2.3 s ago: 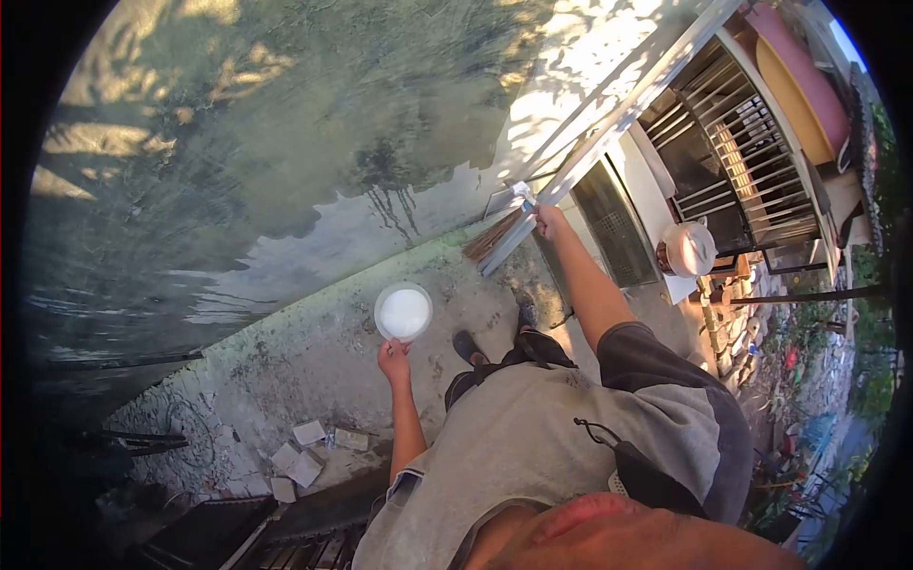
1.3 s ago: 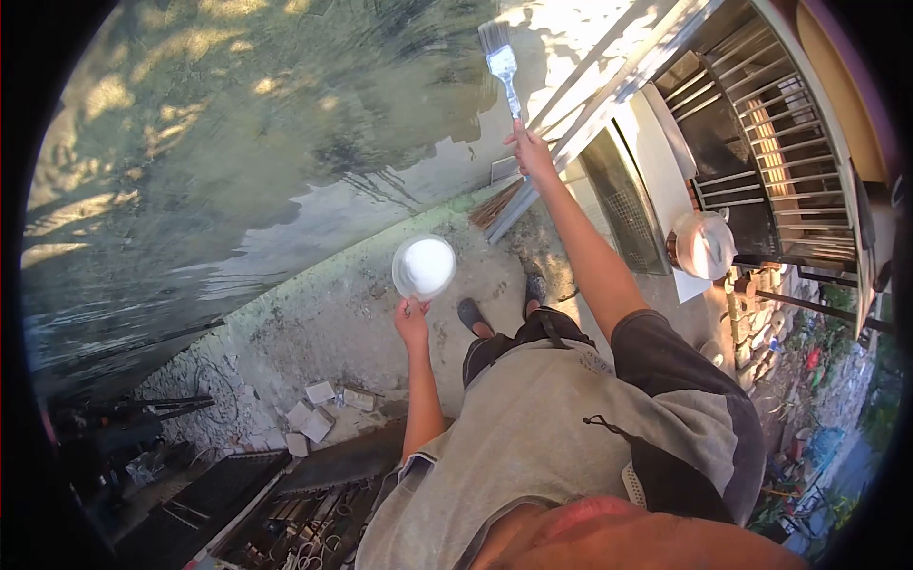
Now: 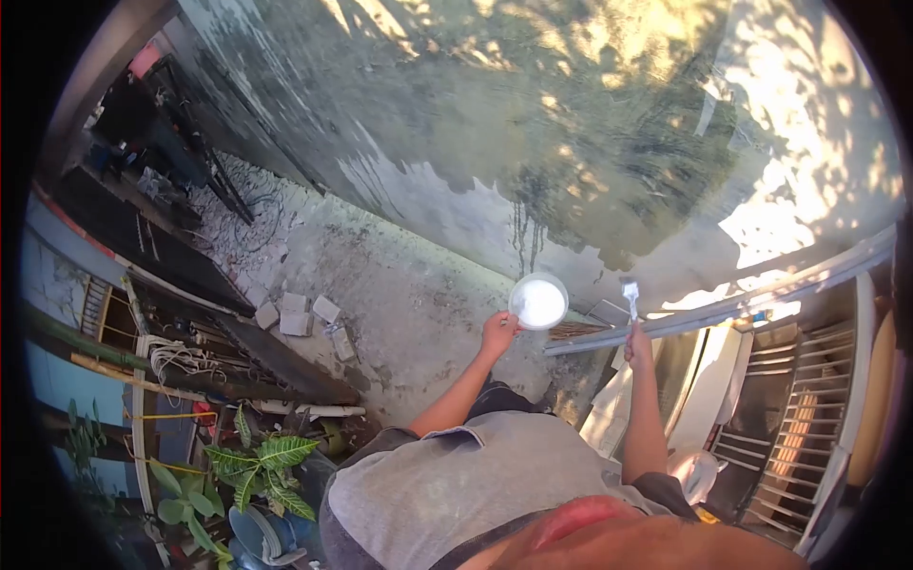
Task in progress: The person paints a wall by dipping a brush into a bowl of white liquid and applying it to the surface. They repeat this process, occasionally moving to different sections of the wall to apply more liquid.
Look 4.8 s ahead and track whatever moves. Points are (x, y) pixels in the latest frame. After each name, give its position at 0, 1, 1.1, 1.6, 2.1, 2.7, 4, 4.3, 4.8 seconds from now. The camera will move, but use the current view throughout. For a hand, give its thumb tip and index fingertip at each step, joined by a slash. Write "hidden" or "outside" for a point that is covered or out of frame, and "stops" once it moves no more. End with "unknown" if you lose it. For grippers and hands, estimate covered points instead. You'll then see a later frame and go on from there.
clear plastic bowl of white liquid: (538, 301) (493, 293) (493, 291) (503, 288) (513, 281) (510, 279) (490, 290) stops
paintbrush with white-stained handle: (632, 302) (521, 308) (523, 309) (527, 306) (539, 294) (561, 298) hidden (737, 105) hidden
left hand: (511, 313)/(516, 319) (471, 306)/(474, 311) (471, 305)/(474, 308) (477, 296)/(480, 300) (487, 288)/(489, 295) (485, 285)/(488, 292) (467, 300)/(470, 305) stops
right hand: (638, 318)/(631, 335) (549, 330)/(562, 327) (546, 331)/(560, 328) (537, 327)/(549, 317) (539, 307)/(544, 299) (569, 300)/(574, 297) unknown

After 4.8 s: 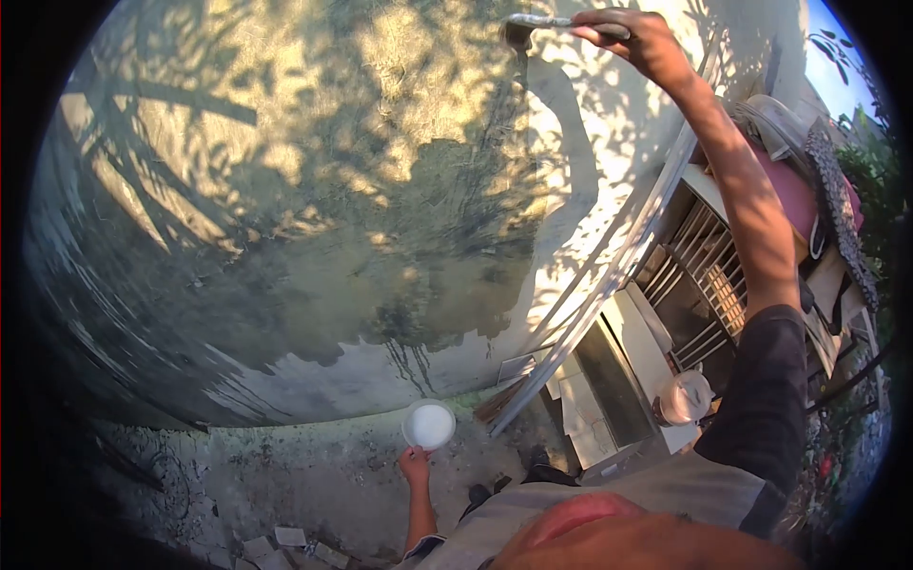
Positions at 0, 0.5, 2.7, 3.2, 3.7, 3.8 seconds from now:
clear plastic bowl of white liquid: (428, 425) (419, 435) (471, 407) (476, 405) (470, 411) (467, 416)
paintbrush with white-stained handle: (559, 23) hidden hidden (614, 127) (607, 61) (604, 46)
left hand: (417, 446)/(422, 449) (414, 455)/(419, 456) (459, 428)/(463, 430) (464, 424)/(467, 427) (459, 433)/(463, 436) (455, 435)/(460, 438)
right hand: (586, 37)/(582, 22) outside (643, 71)/(642, 56) (630, 144)/(622, 129) (644, 6)/outside (627, 67)/(622, 49)

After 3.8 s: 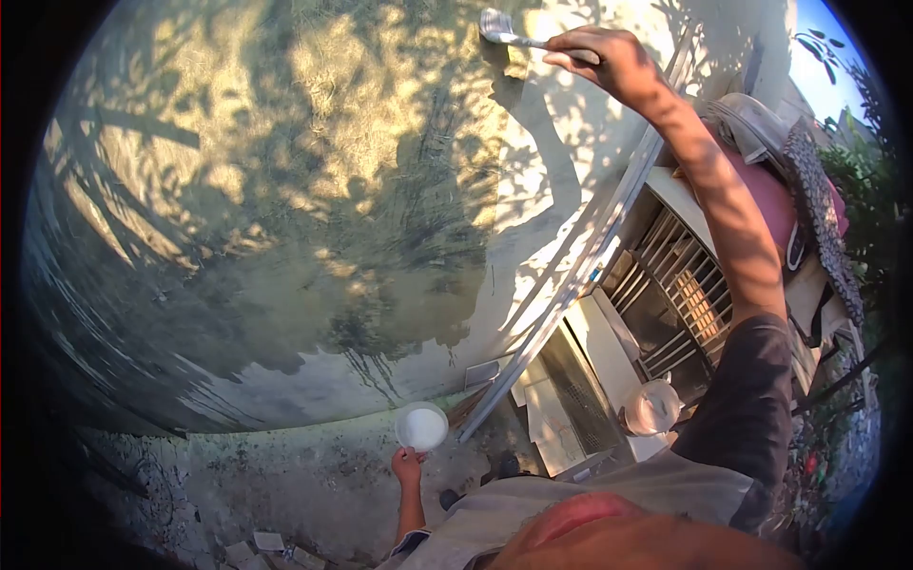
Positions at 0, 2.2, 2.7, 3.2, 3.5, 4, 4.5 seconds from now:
clear plastic bowl of white liquid: (421, 427) hidden (391, 453) (386, 443) (410, 433) (429, 430) (449, 428)
paintbrush with white-stained handle: (531, 43) hidden outside hidden hidden hidden (591, 112)

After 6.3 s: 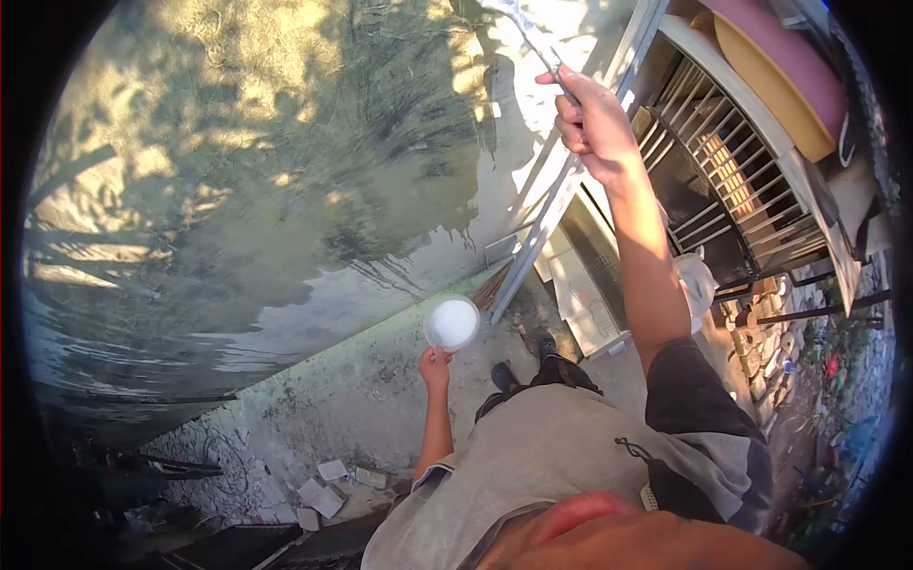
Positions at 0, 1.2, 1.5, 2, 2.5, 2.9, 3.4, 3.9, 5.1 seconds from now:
clear plastic bowl of white liquid: (451, 323) (442, 322) (445, 327) (442, 333) (444, 334) (432, 337) (434, 317) (430, 328) (438, 316)
paintbrush with white-stained handle: (531, 37) (525, 46) (506, 235) (526, 113) (512, 248) (494, 163) (475, 308) (472, 322) (516, 305)
left hand: (438, 346)/(444, 349) (430, 345)/(435, 348) (432, 350)/(437, 352) (429, 355)/(436, 361) (429, 357)/(434, 359) (420, 361)/(427, 363) (422, 344)/(431, 345) (421, 353)/(428, 353) (430, 341)/(436, 341)
right hand: (567, 75)/(544, 87) (548, 97)/(526, 107) (517, 241)/(514, 253) (541, 150)/(527, 161) (517, 252)/(514, 263) (512, 207)/(502, 217) (508, 310)/(514, 298) (504, 324)/(508, 312) (548, 310)/(553, 299)

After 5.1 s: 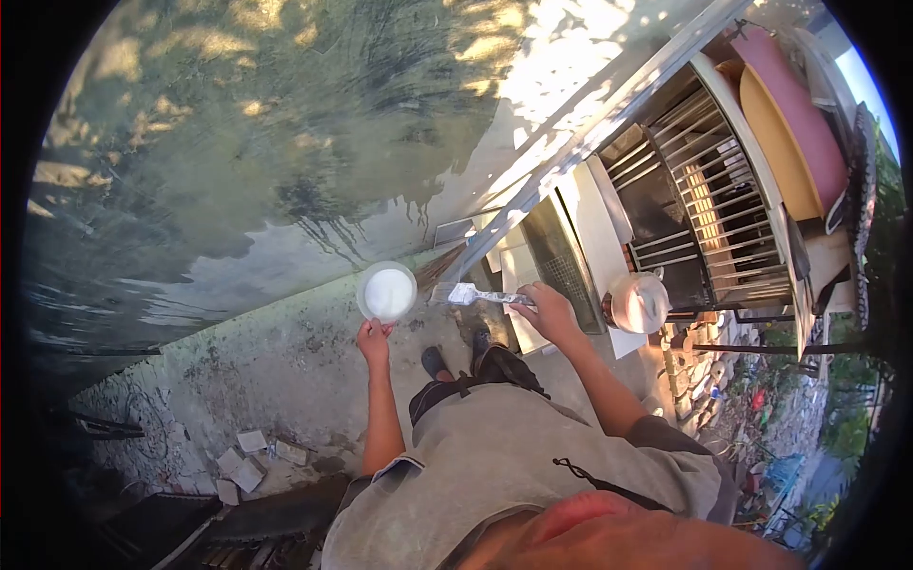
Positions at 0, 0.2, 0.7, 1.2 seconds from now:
clear plastic bowl of white liquid: (387, 292) (380, 294) (368, 308) (391, 308)
paintbrush with white-stained handle: (482, 295) (490, 258) (597, 59) (512, 179)
left hand: (374, 318)/(382, 319) (369, 321)/(377, 325) (363, 337)/(373, 342) (388, 340)/(398, 344)
right hand: (516, 306)/(523, 295) (532, 278)/(537, 276) (622, 120)/(602, 126) (529, 207)/(516, 222)

